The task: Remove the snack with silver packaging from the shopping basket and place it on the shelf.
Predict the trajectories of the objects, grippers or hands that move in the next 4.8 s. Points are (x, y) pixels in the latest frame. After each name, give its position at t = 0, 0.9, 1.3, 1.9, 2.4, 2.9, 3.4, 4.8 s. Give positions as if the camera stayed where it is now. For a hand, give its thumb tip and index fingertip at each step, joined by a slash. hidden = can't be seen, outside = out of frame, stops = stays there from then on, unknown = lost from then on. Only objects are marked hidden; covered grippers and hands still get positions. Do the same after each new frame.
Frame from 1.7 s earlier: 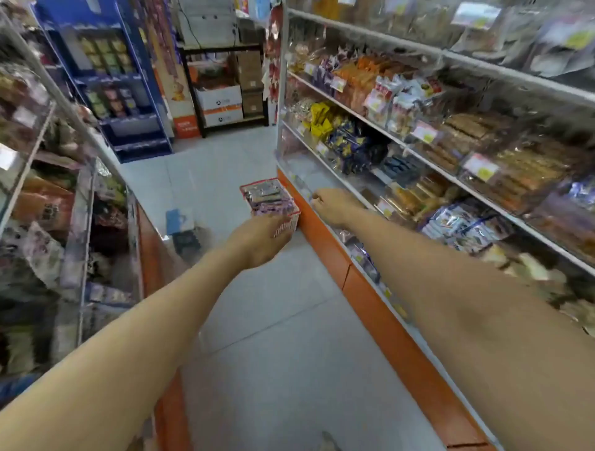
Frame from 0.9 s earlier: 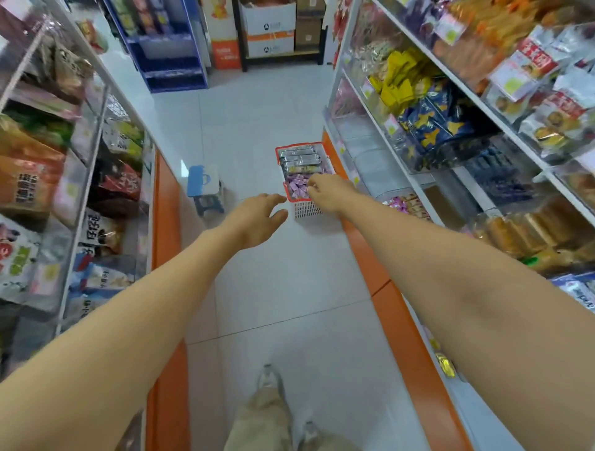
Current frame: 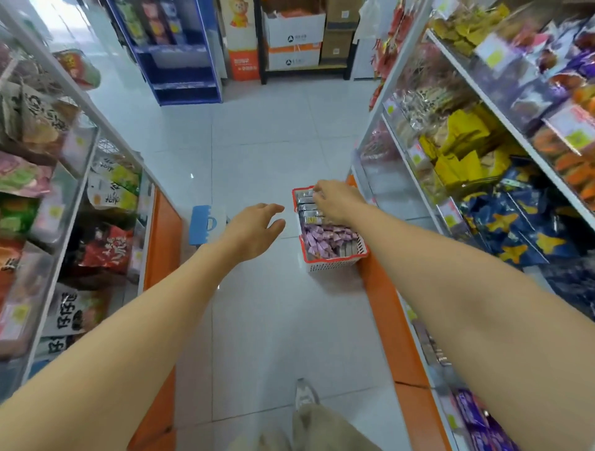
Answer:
left hand: (282, 218)/(281, 205) (248, 95)/(252, 94) (257, 63)/(259, 64) (296, 43)/(301, 47) (335, 76)/(342, 82) (334, 119)/(341, 124) (319, 173)/(328, 177) (323, 197)/(329, 196)
right hand: (318, 191)/(317, 189) (279, 95)/(282, 98) (283, 69)/(285, 74) (318, 55)/(322, 60) (360, 93)/(362, 100) (354, 134)/(355, 141) (335, 188)/(342, 191) (340, 185)/(349, 193)

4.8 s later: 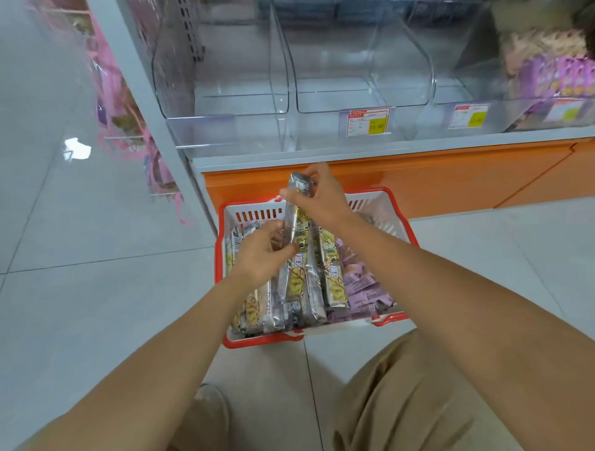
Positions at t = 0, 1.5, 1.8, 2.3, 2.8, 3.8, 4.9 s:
long silver snack pack: (296, 238) (210, 91) (197, 100) (198, 110) stops
long silver snack pack: hidden (280, 275) (280, 275) (280, 275) (280, 275) (272, 243) (240, 80)
left hand: (298, 245)/(291, 231) (177, 164)/(170, 110) (172, 158)/(171, 111) (179, 170)/(170, 112) (240, 254)/(241, 223) (237, 221)/(254, 226) (195, 165)/(188, 124)
right hand: (279, 191)/(300, 175) (198, 84)/(206, 83) (184, 106)/(197, 110) (192, 87)/(195, 97) (253, 191)/(254, 190) (284, 251)/(268, 231) (231, 85)/(241, 64)

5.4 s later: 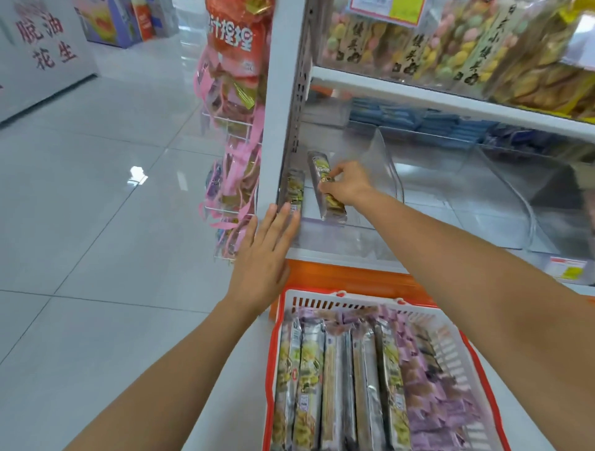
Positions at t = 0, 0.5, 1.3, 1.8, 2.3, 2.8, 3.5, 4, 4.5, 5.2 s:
long silver snack pack: (327, 186) (309, 205) stops
long silver snack pack: (366, 386) (366, 386) (366, 386) (363, 389) (355, 346) (331, 341) (360, 191) (336, 186) (334, 206) (330, 210)
left hand: (280, 257)/(294, 212) (278, 258)/(292, 211) (291, 346)/(295, 298) (314, 391)/(311, 347) (323, 344)/(320, 332) (329, 303)/(310, 312) (303, 259)/(309, 210) (286, 262)/(304, 214) (284, 261)/(303, 214) (289, 272)/(303, 221)
right hand: (319, 185)/(330, 184) (305, 207)/(310, 201) (339, 281)/(335, 274) (347, 398)/(375, 343) (363, 359)/(360, 331) (345, 357)/(351, 324) (359, 191)/(366, 178) (327, 182)/(339, 172) (320, 210)/(337, 205) (333, 191)/(325, 182)

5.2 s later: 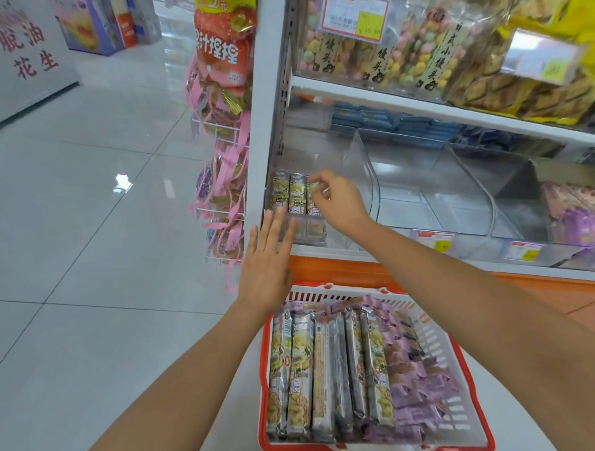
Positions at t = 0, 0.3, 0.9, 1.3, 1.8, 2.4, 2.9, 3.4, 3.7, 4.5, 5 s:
long silver snack pack: (323, 378) (323, 378) (323, 376) (334, 341) (330, 330) (347, 271) (342, 178) (335, 204) (331, 211) (336, 215) (336, 215)
left hand: (278, 264)/(289, 216) (283, 322)/(283, 280) (289, 354)/(279, 321) (288, 337)/(287, 319) (311, 290)/(304, 292) (300, 247)/(294, 243) (282, 248)/(292, 205) (273, 248)/(291, 209) (274, 249)/(291, 210) (287, 308)/(281, 262) (290, 359)/(284, 321)
right hand: (316, 187)/(309, 180) (320, 255)/(317, 251) (310, 368)/(324, 332) (330, 331)/(340, 308) (341, 322)/(331, 310) (357, 290)/(354, 263) (345, 171)/(348, 171) (336, 200)/(339, 200) (327, 204)/(337, 208) (333, 252)/(328, 253) (327, 362)/(342, 352)

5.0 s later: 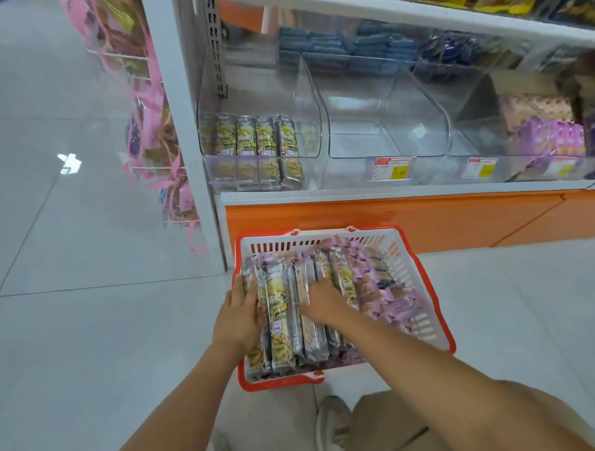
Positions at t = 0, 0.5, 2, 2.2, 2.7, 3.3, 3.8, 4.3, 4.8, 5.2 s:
long silver snack pack: (311, 310) (308, 306) (288, 134) (291, 117) (287, 132) (285, 140) (283, 132) stops
long silver snack pack: (345, 284) (345, 284) (345, 284) (345, 284) (345, 284) (345, 284) (345, 284) (347, 303) (336, 284) (294, 253)
left hand: (263, 307)/(252, 273) (259, 303)/(252, 275) (233, 200)/(228, 154) (230, 199)/(228, 146) (225, 199)/(228, 147) (224, 204)/(229, 152) (246, 237)/(239, 190) (284, 310)/(282, 277) (287, 277)/(282, 269) (285, 223)/(285, 241)
right hand: (298, 303)/(314, 293) (298, 305)/(313, 278) (292, 151)/(297, 132) (285, 121)/(296, 110) (287, 128)/(293, 133) (286, 139)/(293, 148) (276, 171)/(273, 173) (333, 293)/(348, 262) (328, 287)/(335, 254) (304, 286)/(307, 250)

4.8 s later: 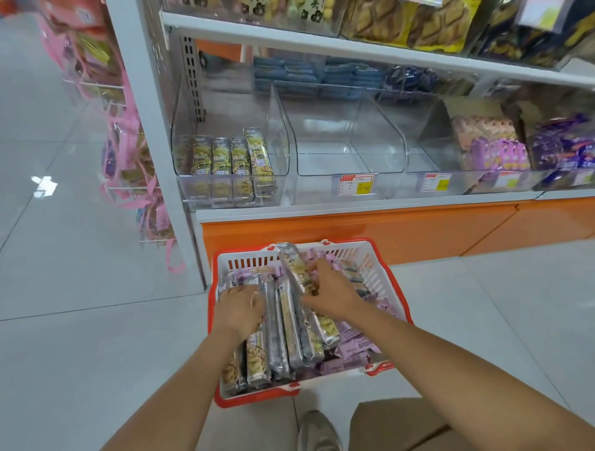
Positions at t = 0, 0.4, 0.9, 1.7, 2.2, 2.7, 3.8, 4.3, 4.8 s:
long silver snack pack: (309, 294) (265, 265) (257, 161) (235, 158) (238, 162) (238, 162) (238, 162) (238, 162) hidden
long silver snack pack: (309, 327) (309, 327) (309, 327) (309, 327) (309, 327) (309, 327) (284, 284) (252, 177) (214, 139)
left hand: (262, 290)/(258, 283) (256, 236)/(257, 254) (222, 210)/(217, 174) (205, 221)/(210, 176) (208, 225)/(210, 174) (247, 303)/(240, 269) (233, 284)/(226, 251) (204, 223)/(194, 176) (191, 227)/(197, 179)
right hand: (302, 298)/(308, 266) (274, 295)/(277, 262) (252, 171)/(265, 151) (224, 165)/(243, 164) (232, 149)/(233, 148) (285, 255)/(284, 249) (289, 291)/(290, 267) (254, 184)/(260, 166) (201, 131)/(214, 126)

